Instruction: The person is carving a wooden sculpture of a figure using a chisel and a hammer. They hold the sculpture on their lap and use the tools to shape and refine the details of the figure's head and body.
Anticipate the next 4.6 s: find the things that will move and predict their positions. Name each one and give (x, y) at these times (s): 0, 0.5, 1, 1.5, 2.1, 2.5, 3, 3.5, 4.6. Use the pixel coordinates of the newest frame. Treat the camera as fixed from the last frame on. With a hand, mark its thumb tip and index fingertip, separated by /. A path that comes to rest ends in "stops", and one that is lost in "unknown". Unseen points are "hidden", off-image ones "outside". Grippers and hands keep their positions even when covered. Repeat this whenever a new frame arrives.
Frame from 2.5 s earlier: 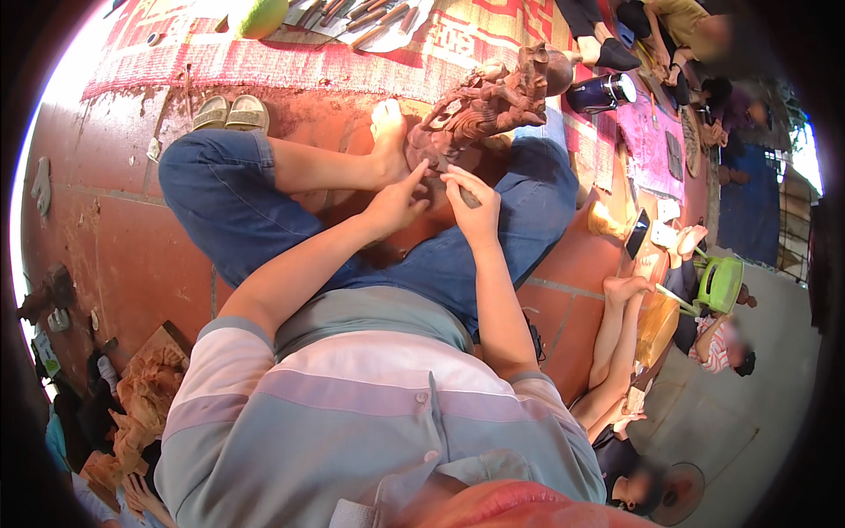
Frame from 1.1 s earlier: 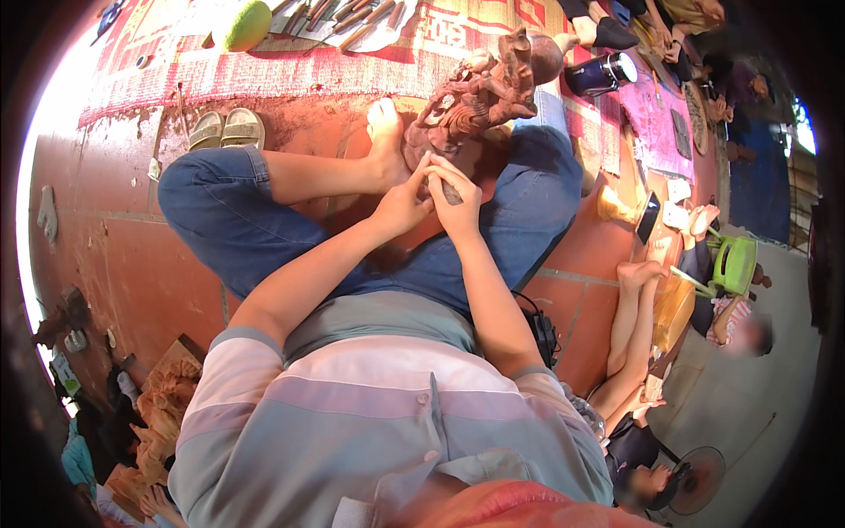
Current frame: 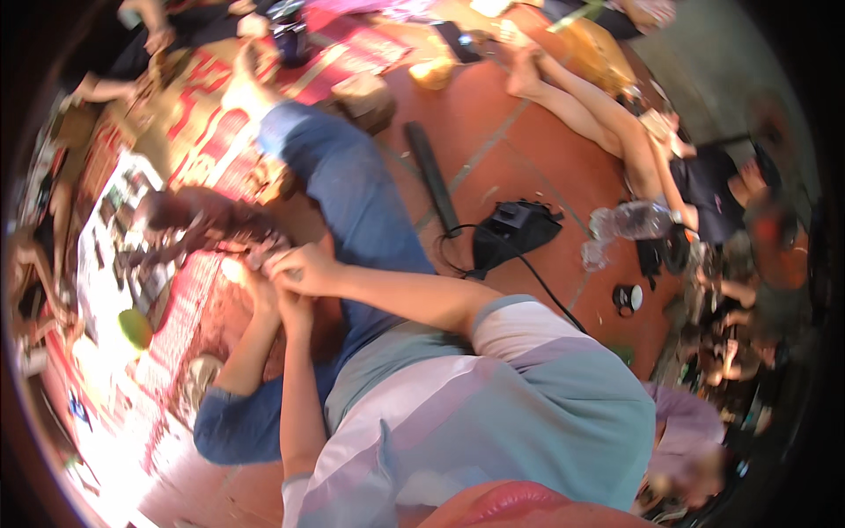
reddish-brown carved wooden figure: (205, 224) (225, 218) (217, 221) (219, 221) (225, 212) (235, 208) stops
flat steel carving chisel: (288, 272) (316, 268) (297, 274) (311, 265) (329, 240) (301, 255) (306, 244) (296, 235) (289, 238)
left hand: (306, 283)/(286, 263) (333, 280)/(296, 253) (319, 277)/(271, 262) (327, 276)/(281, 256) (306, 270)/(270, 256) (335, 291)/(331, 275) (337, 290)/(331, 277) (336, 289)/(332, 273) (343, 283)/(338, 267)
right hand: (280, 279)/(272, 271) (301, 270)/(293, 266) (286, 273)/(280, 271) (297, 268)/(291, 265) (316, 244)/(309, 243) (289, 263)/(282, 262) (307, 250)/(300, 252) (294, 244)/(288, 247) (289, 246)/(284, 249)

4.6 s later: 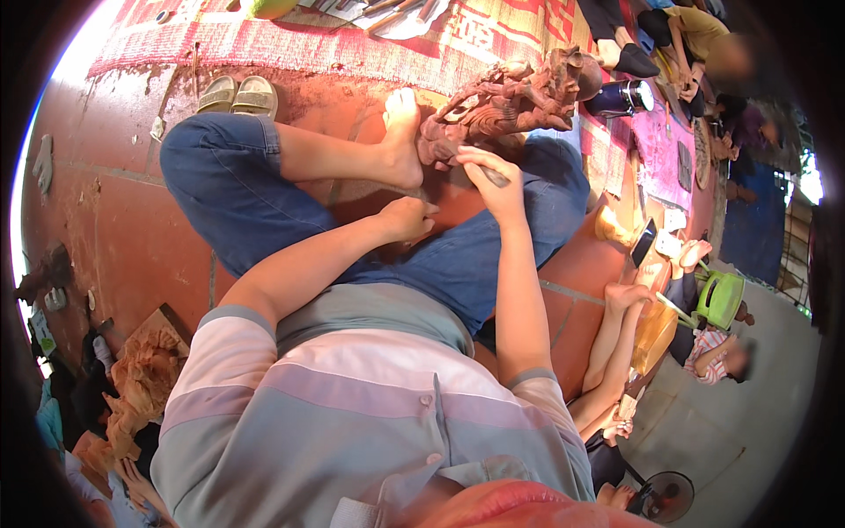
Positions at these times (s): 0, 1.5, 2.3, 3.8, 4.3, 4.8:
reddish-brown carved wooden figure: (508, 103) (508, 103) (508, 103) (508, 103) (490, 81) (507, 110)
flat steel carving chisel: (481, 168) (476, 158) (492, 176) (481, 185) (481, 208) (477, 194)
left hand: (429, 223)/(437, 211) (336, 156)/(334, 137) (382, 192)/(379, 181) (390, 183)/(395, 130) (426, 184)/(440, 147) (404, 211)/(415, 196)
right hand: (472, 170)/(466, 164) (492, 166)/(485, 159) (474, 171)/(477, 170) (470, 179)/(478, 180) (470, 201)/(480, 203) (467, 182)/(474, 182)

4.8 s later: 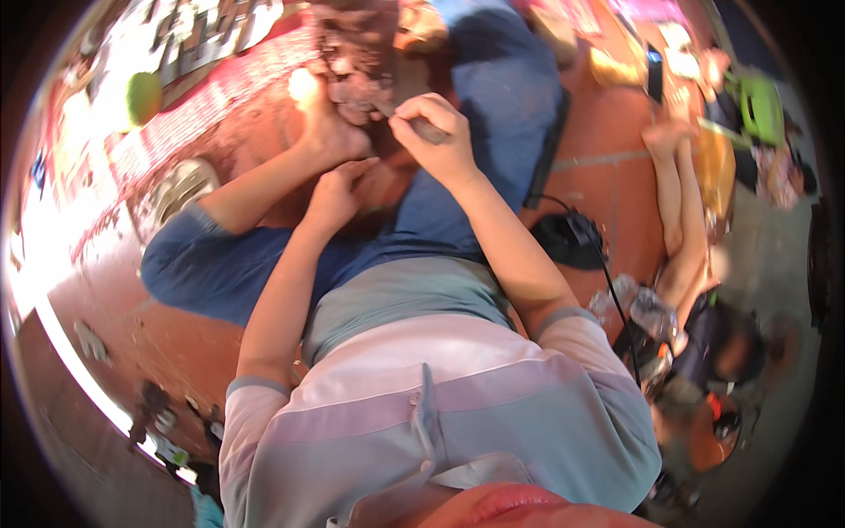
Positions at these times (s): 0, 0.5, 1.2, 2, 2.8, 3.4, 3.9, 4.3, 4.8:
flat steel carving chisel: (416, 125) (402, 107) (451, 106) (405, 102) (463, 104) (453, 113) (430, 116) (438, 130) (501, 112)
left hand: (371, 180)/(374, 159) (379, 179)/(379, 160) (379, 148)/(365, 111) (382, 179)/(386, 159) (393, 188)/(399, 175) (327, 212)/(322, 198) (361, 223)/(352, 209) (349, 225)/(349, 197) (356, 103)/(288, 44)
right hand: (398, 121)/(404, 117) (383, 105)/(388, 102) (439, 104)/(444, 106) (392, 103)/(396, 101) (451, 103)/(455, 103) (437, 113)/(444, 111) (418, 118)/(424, 114) (417, 127)/(424, 125) (522, 112)/(510, 98)

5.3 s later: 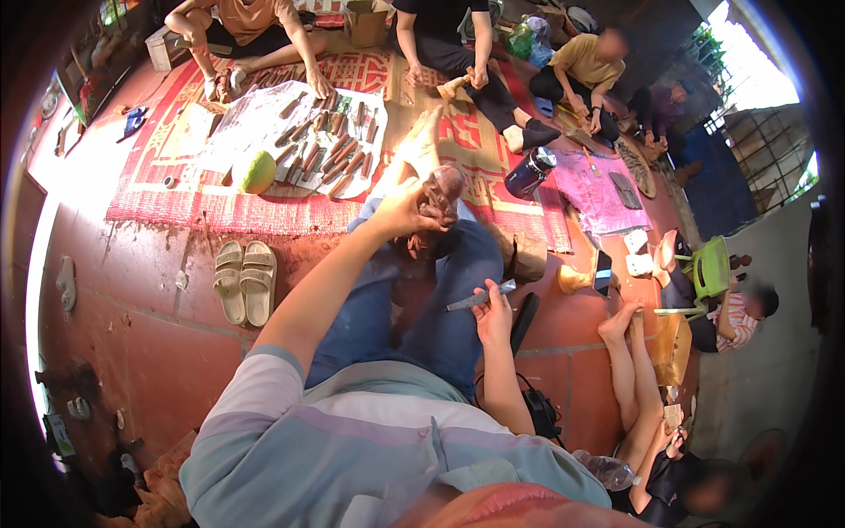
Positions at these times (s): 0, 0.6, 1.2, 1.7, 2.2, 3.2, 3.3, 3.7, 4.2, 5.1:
reddish-brown carved wooden figure: (433, 209) (421, 211) (411, 213) (399, 214) (402, 210) (423, 258) (413, 255) (419, 250) stops
flat steel carving chisel: (481, 297) (498, 273) (458, 212) (449, 205) (451, 209) (477, 257) (474, 253) (505, 264) (517, 258) (492, 210)
left hand: (439, 230)/(436, 184) (419, 241)/(404, 199) (398, 238)/(395, 207) (387, 193)/(384, 171) (384, 185)/(392, 185) (414, 280)/(404, 227) (399, 278)/(394, 225) (410, 201)/(426, 188) (444, 219)/(445, 223) (404, 192)/(431, 210)
right hand: (496, 286)/(488, 282) (504, 270)/(502, 260) (445, 192)/(451, 185) (428, 192)/(434, 184) (431, 198)/(438, 194) (458, 251)/(457, 232) (445, 263)/(446, 240) (491, 254)/(484, 240) (529, 256)/(512, 243) (434, 234)/(441, 228)

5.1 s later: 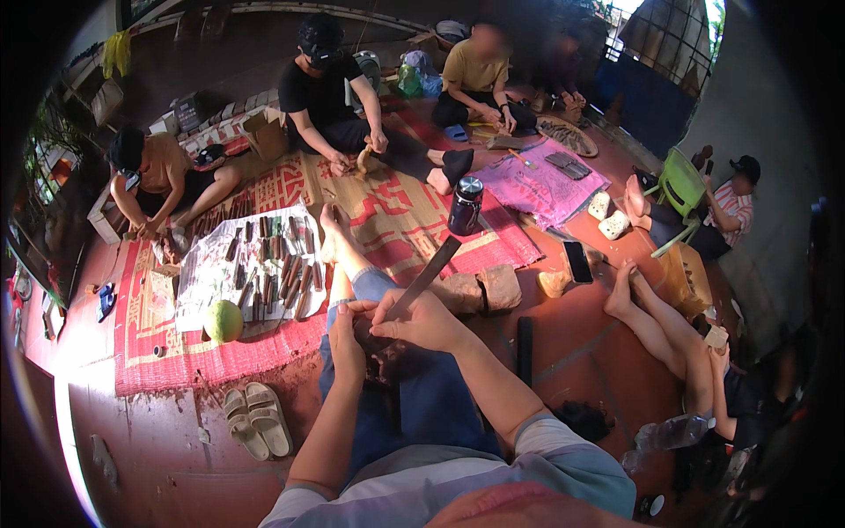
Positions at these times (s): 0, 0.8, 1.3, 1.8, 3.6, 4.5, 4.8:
flat steel carving chisel: (420, 284) (411, 263) (404, 275) (402, 266) (421, 275) (417, 284) (409, 280)
left hand: (337, 304)/(371, 307) (300, 257)/(303, 259) (214, 260)/(203, 262) (348, 294)/(370, 297) (333, 305)/(371, 300) stops
right hand: (376, 332)/(381, 324) (369, 314)/(373, 307) (365, 331)/(371, 322) (370, 323)/(372, 313) (382, 313)/(386, 304) (377, 337)/(382, 328) (373, 337)/(377, 329)

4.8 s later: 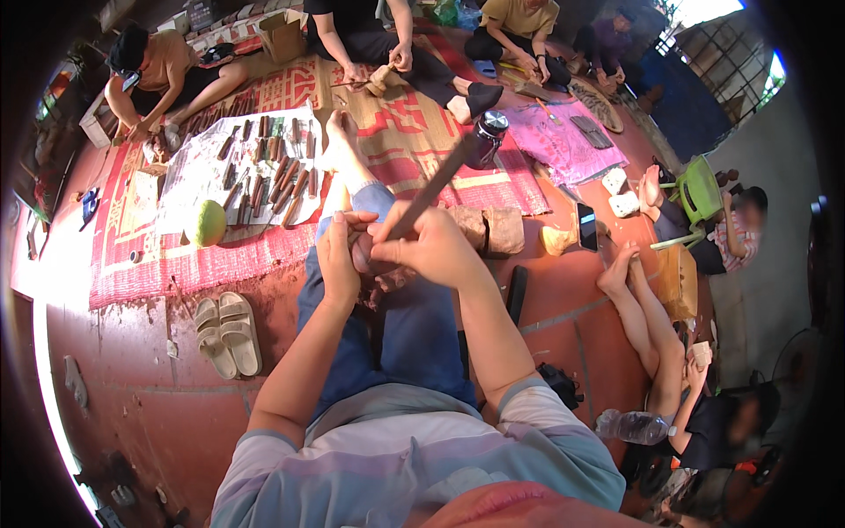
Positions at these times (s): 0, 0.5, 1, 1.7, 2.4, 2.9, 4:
flat steel carving chisel: (429, 194) (455, 185) (432, 191) (437, 181) (435, 169) (410, 168) (447, 203)
right hand: (375, 252)/(382, 244) (389, 234)/(394, 223) (387, 241)/(392, 228) (384, 240)/(391, 227) (384, 218)/(389, 212) (370, 227)/(378, 222) (410, 222)/(414, 217)

